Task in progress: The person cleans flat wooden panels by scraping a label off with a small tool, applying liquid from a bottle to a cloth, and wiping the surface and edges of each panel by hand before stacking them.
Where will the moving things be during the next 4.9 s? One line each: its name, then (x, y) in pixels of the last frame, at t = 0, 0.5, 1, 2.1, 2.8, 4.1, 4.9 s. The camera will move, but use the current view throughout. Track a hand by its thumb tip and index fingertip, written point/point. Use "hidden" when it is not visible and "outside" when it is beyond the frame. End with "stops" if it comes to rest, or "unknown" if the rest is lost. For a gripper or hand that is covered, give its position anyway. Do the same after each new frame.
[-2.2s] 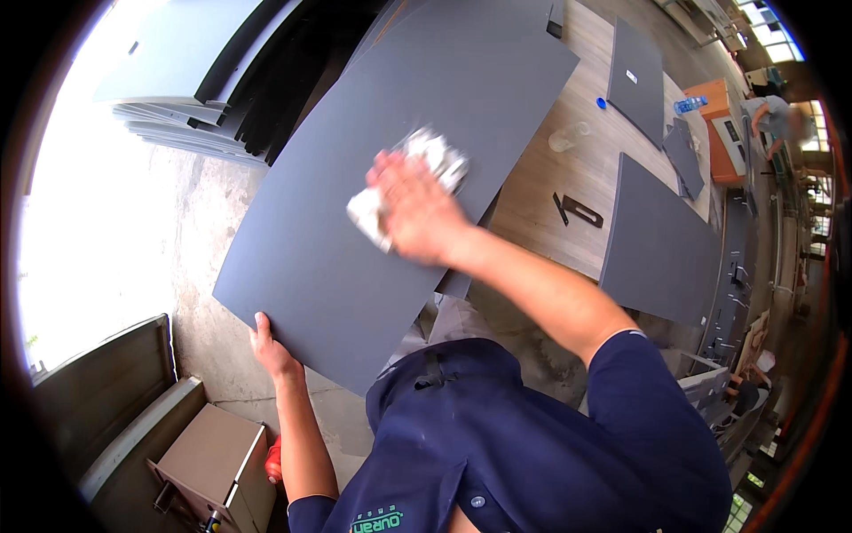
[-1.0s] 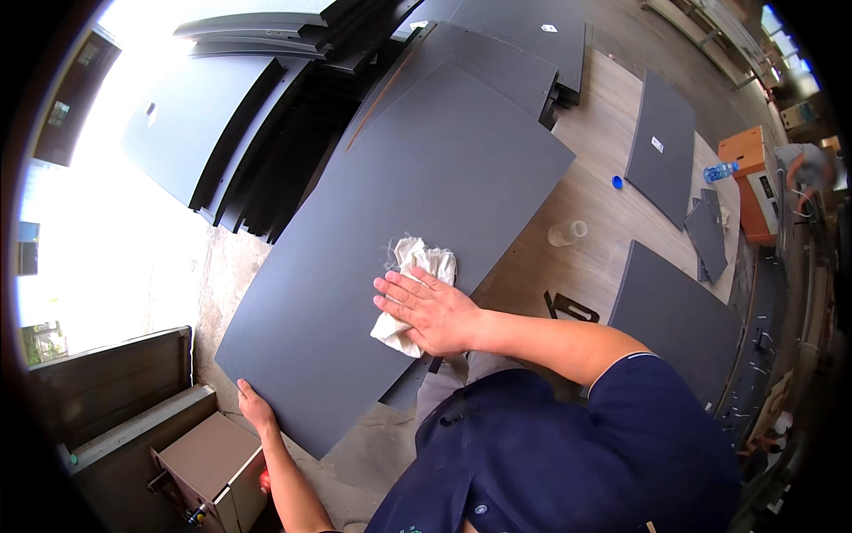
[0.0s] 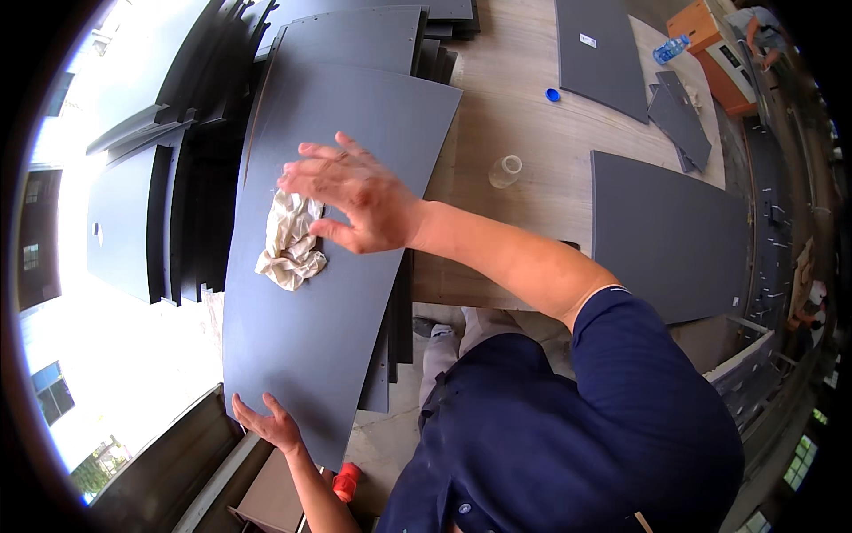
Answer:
flat metal scraper with slot: (570, 245) (541, 247) (549, 150) (475, 71) (431, 178) (347, 435) (343, 455)
left hand: (263, 396)/(233, 394) (439, 348)/(406, 309) (457, 341)/(439, 308) (470, 105)/(489, 108) (429, 212)/(451, 214) (361, 430)/(376, 432) (355, 451)/(369, 450)
right hand: (318, 222)/(294, 184) (554, 257)/(553, 240) (569, 156)/(545, 140) (491, 84)/(460, 91) (450, 195)/(418, 203) (362, 437)/(344, 438) (356, 457)/(340, 457)

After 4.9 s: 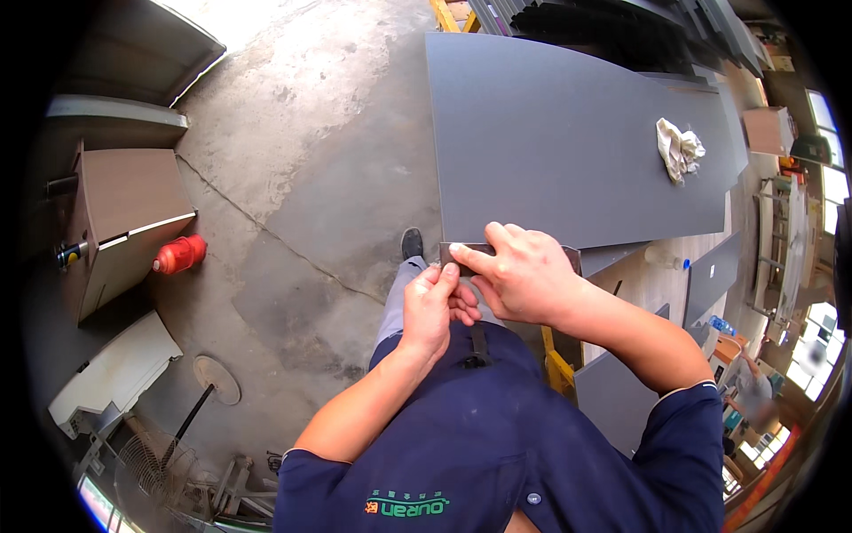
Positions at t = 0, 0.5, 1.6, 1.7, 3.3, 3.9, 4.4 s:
long dark gray panel: (586, 153) (586, 153) (586, 153) (586, 153) (574, 170) (581, 152) (573, 148)
flat metal scraper with slot: (503, 259) (491, 270) (466, 135) (466, 123) (627, 273) (702, 255) (710, 252)
left hand: (455, 264)/(468, 282) (398, 237)/(391, 218) (454, 249)/(470, 242) (455, 252)/(470, 242) (460, 218)/(463, 201) (411, 114)/(375, 94) (616, 131)/(615, 94)
right hand: (490, 276)/(468, 253) (490, 294)/(482, 258) (457, 153)/(465, 126) (456, 140)/(465, 113) (646, 239)/(642, 243) (706, 226)/(702, 232) (712, 238)/(707, 227)

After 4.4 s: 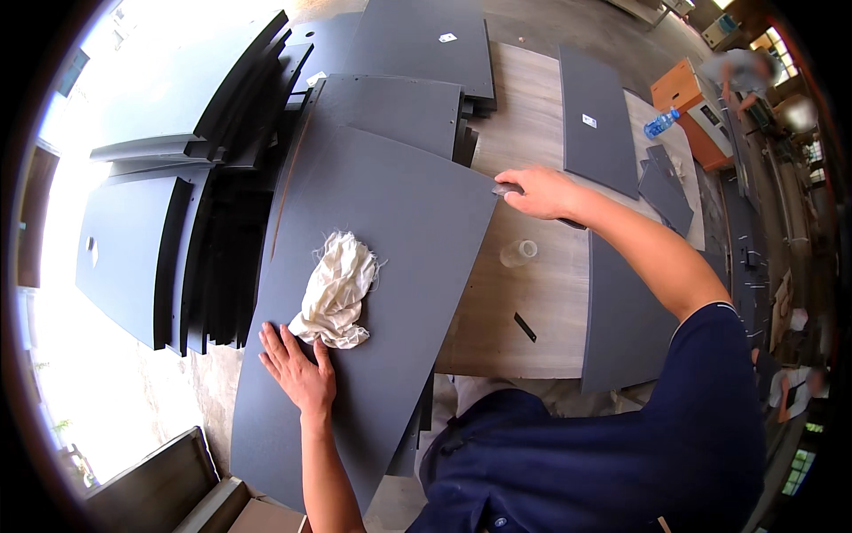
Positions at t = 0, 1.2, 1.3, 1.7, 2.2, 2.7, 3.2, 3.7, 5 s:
long dark gray panel: (353, 313) (364, 333) stops
flat metal scraper with slot: (532, 200) (362, 123) (359, 124) (338, 169) (279, 291) (247, 393) (239, 435) (208, 386) (529, 335)
left hand: (314, 344)/(278, 328) (327, 353)/(283, 335) (328, 355)/(284, 336) (333, 352)/(285, 332) (334, 345)/(294, 321) (304, 474)/(275, 478) (303, 477)/(290, 475) (308, 467)/(270, 459) (274, 426)/(244, 426)
right hand: (511, 195)/(500, 181) (361, 125)/(348, 123) (363, 121)/(350, 124) (337, 165)/(325, 173) (277, 293)/(268, 297) (247, 399)/(242, 395) (240, 445)/(238, 437) (221, 408)/(193, 383) (329, 326)/(318, 267)

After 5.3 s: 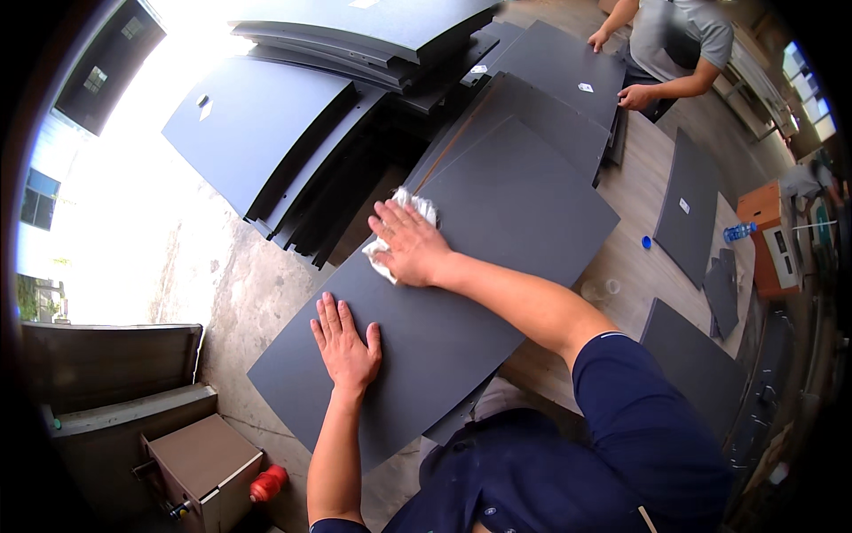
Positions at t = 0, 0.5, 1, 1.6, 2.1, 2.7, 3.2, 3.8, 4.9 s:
white cloth: (399, 233) (428, 285) (530, 250) (571, 228) (598, 212) (587, 223) (595, 213) (630, 246) (611, 274)
left hand: (373, 322)/(340, 299) (369, 328)/(335, 303) (361, 324)/(329, 299) (353, 323)/(324, 298) unknown
right hand: (383, 253)/(380, 216) (423, 297)/(414, 257) (514, 269)/(517, 233) (543, 245)/(544, 216) (594, 212)/(616, 220) (592, 213)/(583, 219) (599, 200)/(592, 207) (633, 236)/(628, 238) (608, 273)/(611, 274)

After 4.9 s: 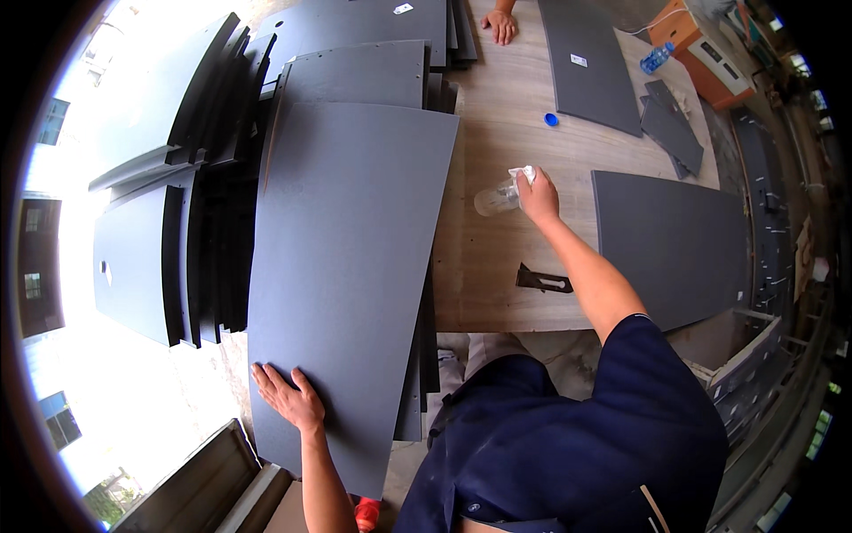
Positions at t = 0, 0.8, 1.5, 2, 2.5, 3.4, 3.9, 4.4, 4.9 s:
long dark gray panel: (343, 273) (343, 273) (343, 273) (343, 273) (343, 273) (327, 382) (331, 394) (336, 381) (334, 347)
white cloth: (523, 176) (428, 192) (444, 116) (412, 228) (386, 221) (348, 273) (405, 334) (416, 452) (531, 276)
right hand: (517, 177)/(523, 175) (426, 214)/(423, 190) (413, 146)/(423, 103) (408, 270)/(393, 223) (388, 269)/(370, 225) (346, 347)/(325, 309) (391, 401)/(363, 373) (408, 466)/(392, 467) (517, 278)/(530, 249)

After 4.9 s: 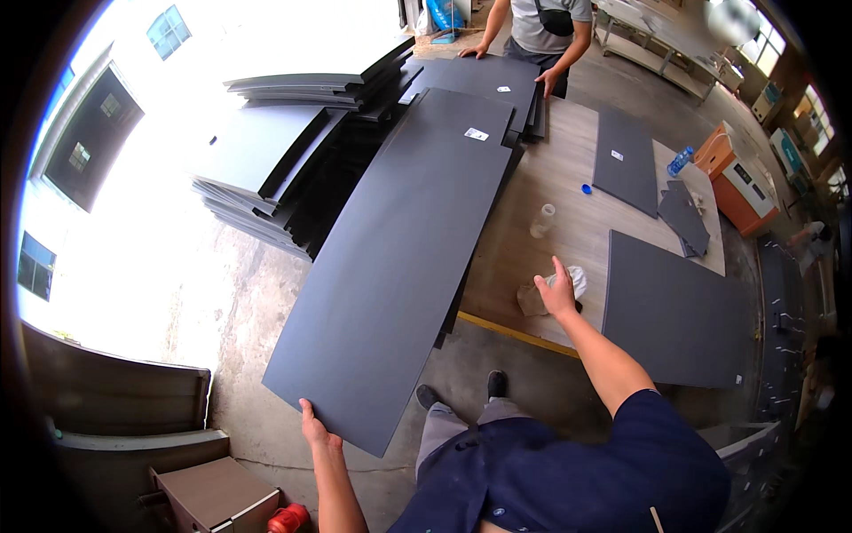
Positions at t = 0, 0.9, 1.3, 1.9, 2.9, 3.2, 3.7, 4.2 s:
long dark gray panel: (386, 260) (434, 194) (596, 325) (688, 315) (662, 213) (653, 191) (630, 167) (626, 160)
right hand: (538, 276)/(552, 258) (591, 192)/(552, 191) (712, 317)/(690, 297) (700, 428)/(695, 415) (693, 312)/(689, 305) (674, 271)/(668, 264) (641, 225)/(633, 222) (631, 217)/(631, 223)

